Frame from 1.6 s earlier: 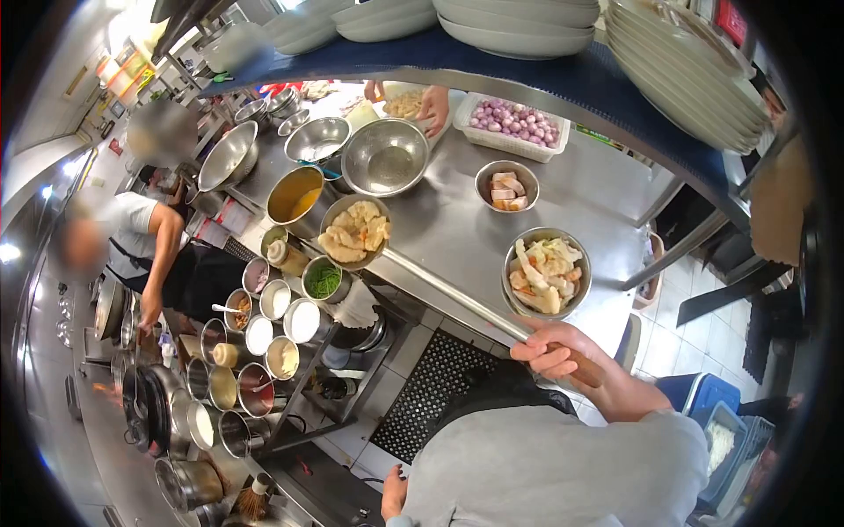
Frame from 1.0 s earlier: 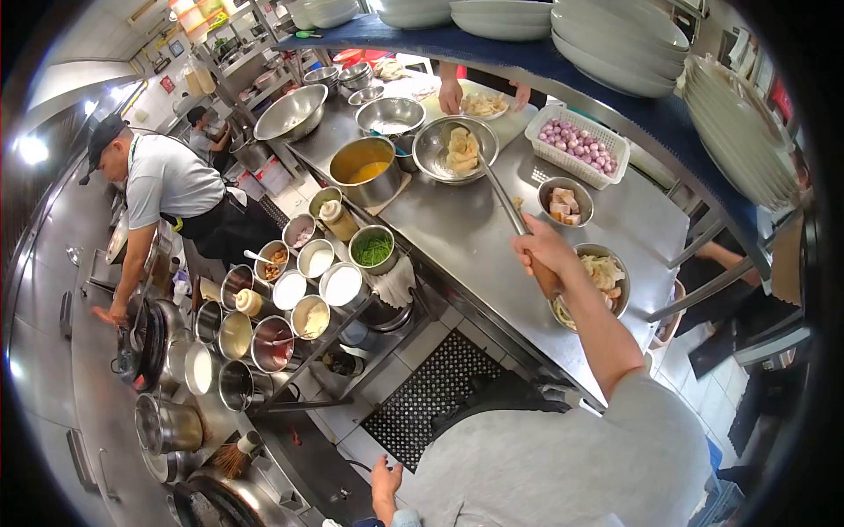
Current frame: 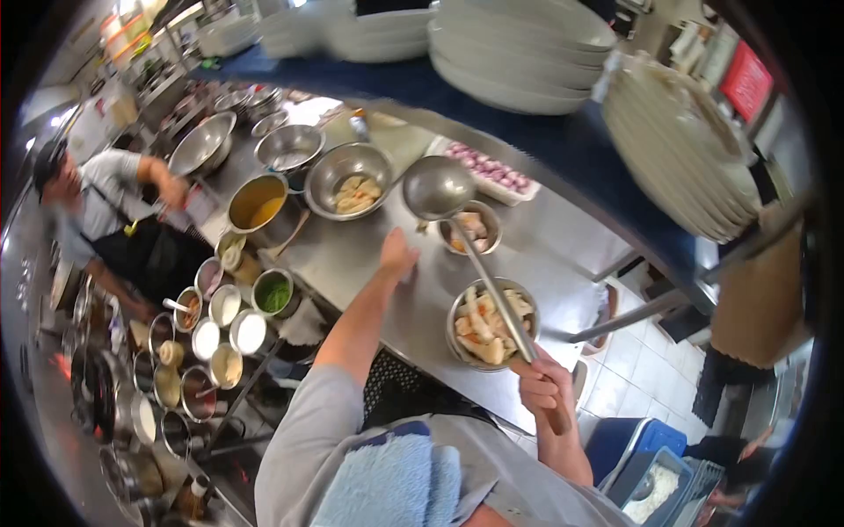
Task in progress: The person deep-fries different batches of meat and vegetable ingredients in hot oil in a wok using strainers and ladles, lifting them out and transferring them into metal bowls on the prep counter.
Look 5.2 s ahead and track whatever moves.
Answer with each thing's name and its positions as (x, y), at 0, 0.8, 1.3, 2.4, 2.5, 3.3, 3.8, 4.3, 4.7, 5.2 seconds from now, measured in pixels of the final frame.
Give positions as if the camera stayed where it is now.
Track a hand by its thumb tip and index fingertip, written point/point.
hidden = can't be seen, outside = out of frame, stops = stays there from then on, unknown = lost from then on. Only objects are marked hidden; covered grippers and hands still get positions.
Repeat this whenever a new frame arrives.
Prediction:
long steel ladle with wooden grip: (480, 270) (520, 259) (510, 272) outside outside outside outside (212, 512) outside hidden
small steel bowl: (471, 229) (471, 229) (451, 234) hidden hidden hidden (292, 467) (335, 374) hidden hidden
raw meat chunks: (470, 231) (470, 231) (452, 237) outside outside outside stops
small fried food scrap: (422, 227) (371, 183) hidden hidden hidden hidden hidden hidden hidden hidden
left hand: (416, 250)/(402, 233) (382, 187)/(379, 174) (429, 239)/(431, 237) unknown
right hand: (538, 362)/(514, 332) (552, 368)/(531, 334) (556, 382)/(535, 348) outside outside outside outside (273, 500)/(253, 501) outside unknown

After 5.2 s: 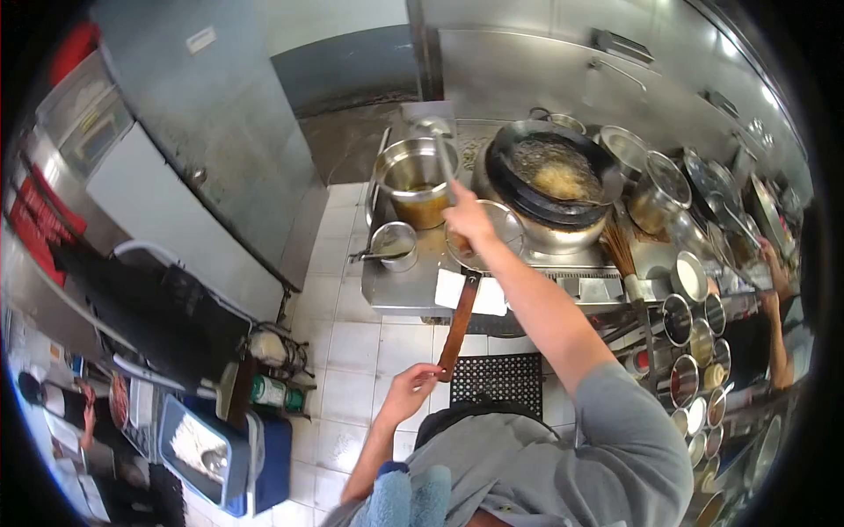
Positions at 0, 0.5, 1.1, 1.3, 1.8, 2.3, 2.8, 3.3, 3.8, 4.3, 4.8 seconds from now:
long steel ladle with wooden grip: (447, 169) (428, 170) (424, 181) stops
mesh skimmer with wooden handle: (480, 254) (480, 254) (484, 243) (484, 226) (484, 164) (549, 135) (547, 160) hidden hidden hidden hidden
left hand: (436, 383)/(438, 372) (443, 355)/(449, 355) (476, 339)/(478, 337) (491, 340)/(489, 335) (512, 306)/(506, 300) (545, 217)/(538, 213) (550, 196)/(549, 199) (567, 223)/(571, 203) (602, 299)/(603, 278) (595, 339)/(600, 330) (599, 331)/(603, 322)
right hand: (450, 214)/(454, 185) (429, 215)/(434, 190) (533, 345)/(531, 320) (585, 411)/(588, 401) (607, 416)/(608, 408) (599, 430)/(600, 425) (603, 452)/(603, 447) (597, 457)/(598, 450) (592, 467)/(586, 468) (596, 492)/(594, 493) (546, 515)/(543, 518)

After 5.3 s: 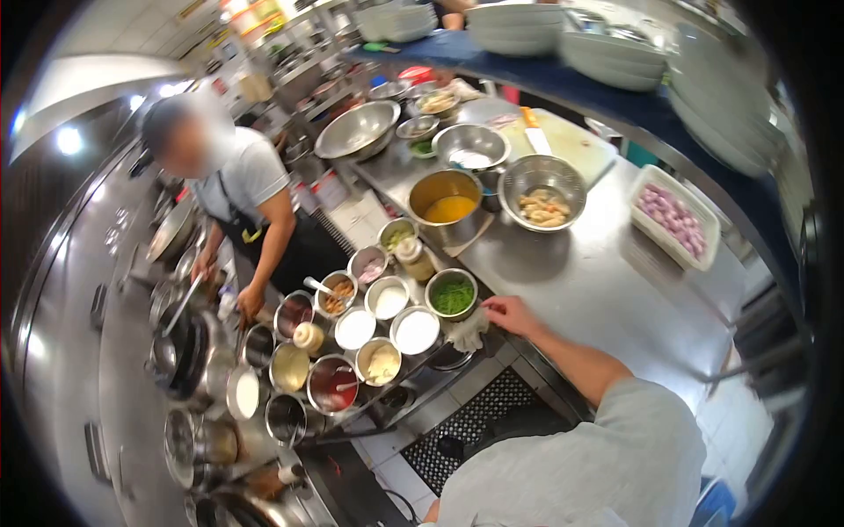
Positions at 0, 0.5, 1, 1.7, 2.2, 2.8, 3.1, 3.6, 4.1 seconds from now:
round wire sieve with metal handle: (181, 441) (181, 441) (181, 441) (181, 441) (181, 441) (181, 441) (181, 441) (180, 435) (159, 502)
left hand: (447, 485)/(439, 484) outside outside outside outside outside (282, 513)/(260, 510) (193, 414)/(194, 415) (202, 526)/(200, 518)
right hand: (488, 315)/(485, 307) (490, 302)/(487, 301) (490, 305)/(487, 304) (490, 308)/(487, 307) (491, 306)/(487, 304) (491, 307)/(487, 304) (492, 311)/(489, 310) (519, 394)/(517, 389) (508, 371)/(508, 375)

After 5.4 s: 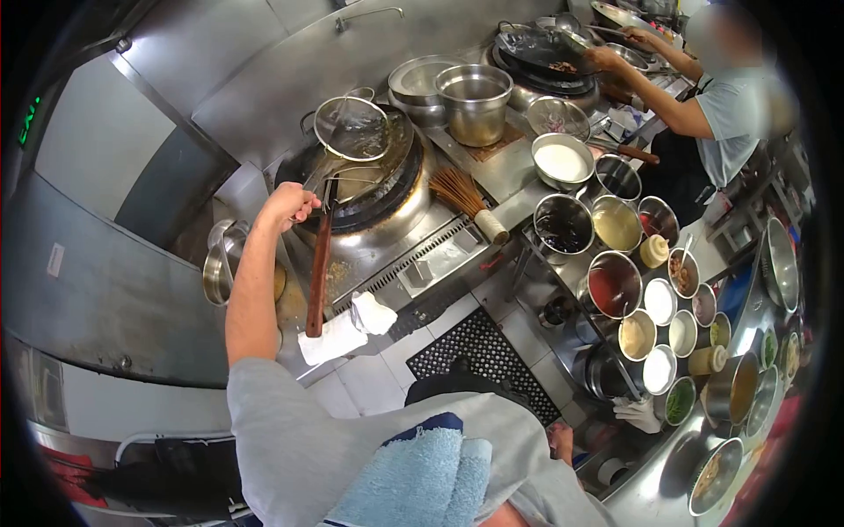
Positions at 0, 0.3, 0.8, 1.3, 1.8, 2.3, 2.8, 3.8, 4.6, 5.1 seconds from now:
round wire sieve with metal handle: (351, 129) (359, 142) (250, 131) (248, 145) (270, 143) (320, 127) (359, 138) (268, 157) (278, 122) (474, 81)
left hand: (312, 196)/(310, 197) (315, 216)/(315, 218) (235, 202)/(238, 204) (249, 200)/(247, 199) (247, 230)/(244, 230) (293, 196)/(296, 192) (323, 215)/(323, 217) (255, 207)/(257, 208) (265, 193)/(270, 186) (499, 125)/(499, 120)
right hand: (554, 429)/(552, 425) (570, 429)/(567, 428) (562, 400)/(558, 395) (543, 437)/(543, 438) (568, 420)/(565, 423) (562, 433)/(557, 434) (563, 444)/(558, 445) (525, 427)/(525, 423) (560, 437)/(555, 440) (570, 452)/(570, 449)

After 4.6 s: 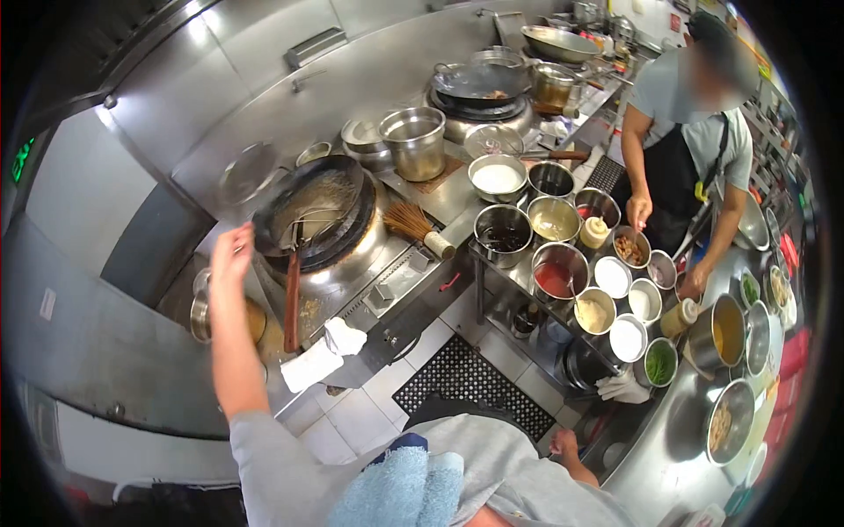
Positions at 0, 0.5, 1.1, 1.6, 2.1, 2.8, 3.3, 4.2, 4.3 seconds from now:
mesh skimmer with wooden handle: (309, 228) (309, 228) (309, 228) (309, 228) (309, 228) (309, 228) (309, 228) (269, 224) (271, 228)
round wire sieve with metal handle: (249, 174) (409, 122) stops
left hand: (243, 228)/(247, 223) (427, 153)/(428, 150) (580, 300)/(588, 307) (609, 398)/(610, 393) (614, 406)/(619, 390) (435, 400)/(431, 394) (402, 334)/(403, 335) (260, 282)/(260, 283) (258, 279)/(260, 280)
right hand: (552, 433)/(547, 437) (564, 444)/(564, 441) (608, 418)/(616, 422) (629, 386)/(626, 388) (623, 398)/(634, 394) (624, 473)/(635, 469) (623, 477)/(628, 474) stops

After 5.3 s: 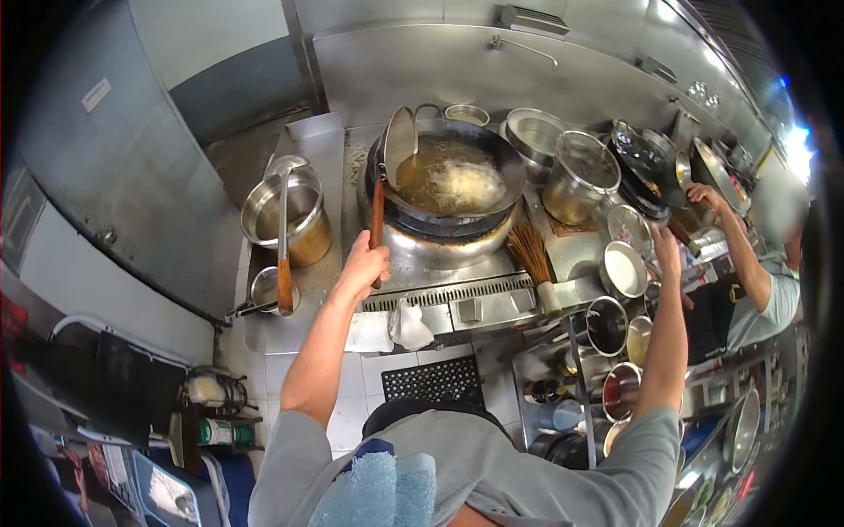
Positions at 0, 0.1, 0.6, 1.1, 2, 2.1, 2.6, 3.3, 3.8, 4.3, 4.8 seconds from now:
raw meat chunks: (467, 183) (467, 183) (478, 183) (453, 188) (439, 186) (439, 184) (449, 181) (443, 191) (430, 194) (443, 185) (438, 187)
mesh skimmer with wooden handle: (397, 153) (406, 157) (437, 176) (436, 186) (398, 179) (399, 178) (403, 157) (414, 170) (406, 182) (417, 183) (416, 185)
round wire sieve with metal handle: (588, 161) (588, 161) (510, 132) (485, 143) (487, 144) (491, 142) (503, 145) (468, 148) (464, 147) (448, 128) (455, 164)
left hand: (387, 252)/(383, 240) (401, 252)/(395, 242) (425, 233)/(421, 232) (431, 236)/(433, 239) (400, 235)/(402, 238) (407, 243)/(408, 247) (414, 246)/(408, 235) (434, 239)/(432, 238) (418, 241)/(420, 241) (421, 260)/(420, 255) (419, 251)/(421, 248)
right hand: (649, 227)/(655, 229) (631, 217)/(624, 229) (566, 223)/(565, 203) (517, 245)/(520, 219) (540, 252)/(541, 228) (548, 249)/(547, 227) (543, 234)/(540, 221) (533, 239)/(523, 226) (571, 258)/(558, 225) (533, 237)/(530, 208) (548, 247)/(538, 218)

